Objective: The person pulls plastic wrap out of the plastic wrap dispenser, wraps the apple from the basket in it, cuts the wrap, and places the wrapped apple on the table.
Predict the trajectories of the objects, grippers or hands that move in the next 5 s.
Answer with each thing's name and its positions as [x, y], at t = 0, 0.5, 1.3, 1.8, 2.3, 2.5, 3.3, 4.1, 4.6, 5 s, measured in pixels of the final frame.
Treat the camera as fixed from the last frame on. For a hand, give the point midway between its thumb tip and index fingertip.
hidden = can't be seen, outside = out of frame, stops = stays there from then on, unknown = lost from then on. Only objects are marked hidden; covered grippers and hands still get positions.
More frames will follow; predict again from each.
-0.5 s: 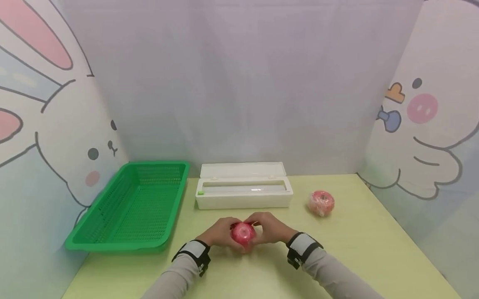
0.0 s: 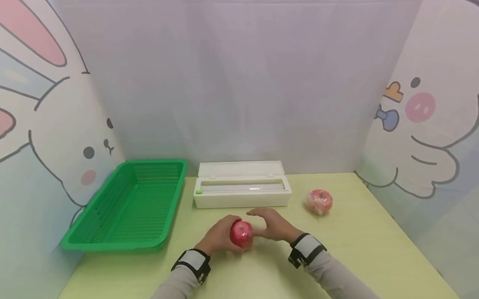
red apple in clear plastic wrap: [241, 233] [240, 234] [243, 217] [251, 219] [246, 220] [246, 222] [257, 216] [249, 215] [243, 222] [247, 225]
left hand: [246, 234] [245, 234] [249, 217] [256, 219] [252, 219] [251, 222] [246, 219] [230, 193] [243, 194] [254, 215]
right hand: [250, 223] [255, 231] [263, 209] [265, 204] [264, 206] [257, 214] [264, 213] [256, 211] [249, 217] [246, 225]

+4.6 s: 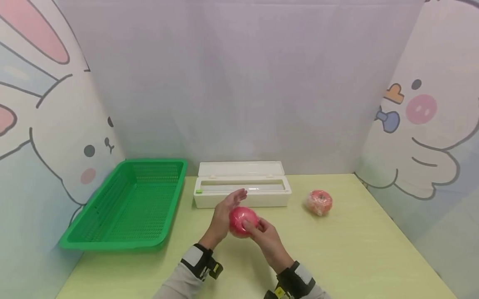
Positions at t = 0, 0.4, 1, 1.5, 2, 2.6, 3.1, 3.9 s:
red apple in clear plastic wrap: [243, 222] [246, 225] [248, 215] [244, 218] [233, 213] [235, 217] [240, 225] [240, 220]
left hand: [243, 194] [254, 215] [243, 205] [242, 214] [232, 209] [237, 218] [242, 226] [237, 221]
right hand: [249, 217] [246, 225] [252, 211] [251, 215] [256, 209] [254, 212] [250, 216] [251, 216]

